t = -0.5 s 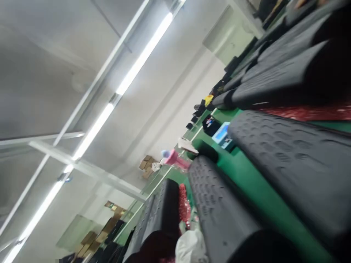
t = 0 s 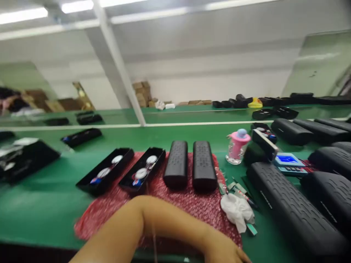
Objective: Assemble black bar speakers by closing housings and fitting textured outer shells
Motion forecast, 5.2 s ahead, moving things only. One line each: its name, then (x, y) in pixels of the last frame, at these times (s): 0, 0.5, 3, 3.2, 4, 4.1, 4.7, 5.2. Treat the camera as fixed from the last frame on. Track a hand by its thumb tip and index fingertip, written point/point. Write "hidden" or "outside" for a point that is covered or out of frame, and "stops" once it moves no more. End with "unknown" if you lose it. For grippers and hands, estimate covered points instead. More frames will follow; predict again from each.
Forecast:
black textured outer shell: hidden (137, 216) hidden (141, 160) (144, 171) stops
black textured outer shell: hidden (131, 207) (35, 185) (28, 166) outside (20, 164) (108, 171) (108, 170)

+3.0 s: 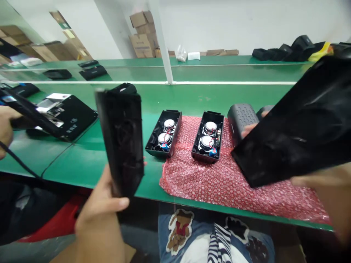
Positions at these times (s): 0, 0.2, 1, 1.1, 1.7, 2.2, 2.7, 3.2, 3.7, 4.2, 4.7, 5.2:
black textured outer shell: hidden (230, 121) (208, 134) stops
black textured outer shell: (122, 142) (103, 119) (56, 109) (83, 114) (164, 130) (163, 130) (165, 129) (166, 129) (169, 129) stops
left hand: (129, 196)/(133, 157) (102, 166)/(110, 133) (123, 159)/(109, 134) unknown

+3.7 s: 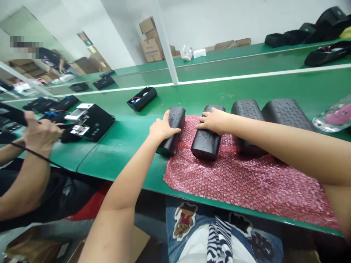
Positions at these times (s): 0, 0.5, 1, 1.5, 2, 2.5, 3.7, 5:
black textured outer shell: (171, 129) (172, 130) (171, 130) (172, 129) (173, 130) (173, 130) (167, 129) (161, 132)
left hand: (181, 129)/(166, 111) (181, 130)/(167, 111) (179, 130)/(165, 109) (181, 130)/(166, 113) (181, 130)/(169, 115) (181, 130)/(169, 115) (182, 131)/(175, 116) (205, 157)/(198, 137)
right hand: (216, 131)/(197, 129) (211, 130)/(197, 128) (207, 129)/(197, 127) (208, 129)/(197, 127) (207, 129)/(197, 127) (207, 129)/(198, 127) (193, 142)/(196, 141) (201, 118)/(192, 104)

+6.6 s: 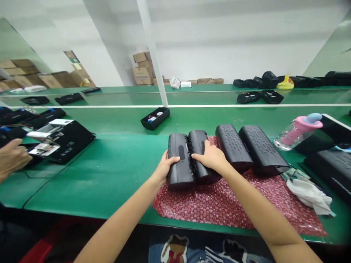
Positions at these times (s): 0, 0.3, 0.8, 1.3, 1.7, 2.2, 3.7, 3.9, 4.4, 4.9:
black speaker housing with drivers: (180, 161) (179, 162) (177, 167) (175, 171) (174, 170) (175, 169) (175, 169) stops
black textured outer shell: (172, 160) (169, 159) (168, 161) (168, 162) (168, 161) (168, 161) (168, 161) (169, 161) (169, 158) (170, 153)
left hand: (181, 157)/(174, 149) (178, 158)/(175, 150) (178, 156)/(171, 150) (178, 156)/(171, 150) (178, 156)/(171, 150) (178, 156)/(171, 150) (179, 156)/(171, 150) (179, 155)/(171, 150) (180, 157)/(173, 142) (195, 164)/(203, 154)
right hand: (193, 154)/(205, 143) (201, 151)/(205, 142) (201, 152)/(200, 146) (201, 152)/(201, 145) (201, 152)/(201, 141) (202, 152)/(201, 147) (202, 152)/(202, 142) (201, 152)/(203, 140) (204, 148)/(205, 140) (202, 138)/(203, 138)

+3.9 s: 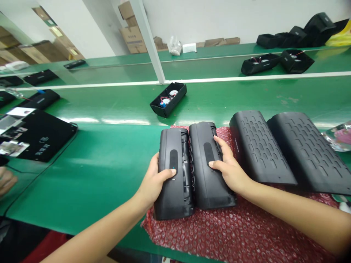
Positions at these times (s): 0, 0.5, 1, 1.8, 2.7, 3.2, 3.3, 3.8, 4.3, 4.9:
black speaker housing with drivers: (212, 166) (212, 165) (212, 167) (207, 152) stops
black speaker housing with drivers: (174, 173) (174, 172) (173, 174) (174, 153) stops
black textured outer shell: (197, 166) (197, 165) (196, 154) (194, 143) stops
black textured outer shell: (162, 172) (161, 172) (160, 167) (165, 148) (164, 149) stops
left hand: (176, 167)/(167, 152) (178, 171)/(167, 144) (200, 183)/(212, 165) (200, 177)/(210, 166) stops
right hand: (211, 162)/(212, 138) (215, 155)/(216, 137) (212, 138)/(213, 136) (210, 142)/(203, 127) (208, 144)/(204, 126) stops

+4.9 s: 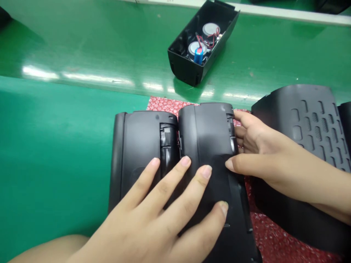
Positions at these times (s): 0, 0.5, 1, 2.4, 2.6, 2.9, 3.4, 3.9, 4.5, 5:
black speaker housing with drivers: (217, 181) (217, 181) (216, 181) (222, 204) (228, 232) outside outside outside outside outside
black speaker housing with drivers: (145, 175) (146, 176) (145, 176) (154, 196) (148, 231) outside hidden hidden hidden outside
black textured outer shell: (190, 153) (190, 154) (189, 153) (193, 198) (199, 226) outside outside outside outside outside
black textured outer shell: (118, 169) (118, 170) (117, 170) (129, 199) (114, 238) outside hidden hidden hidden hidden
left hand: (198, 235)/(221, 208) (197, 232)/(222, 207) (191, 227)/(221, 207) (113, 182)/(145, 173) (73, 242)/(129, 186) unknown
right hand: (220, 159)/(212, 112) (221, 161)/(210, 112) (221, 160)/(212, 112) (195, 238)/(224, 160) outside/(260, 178) outside unknown

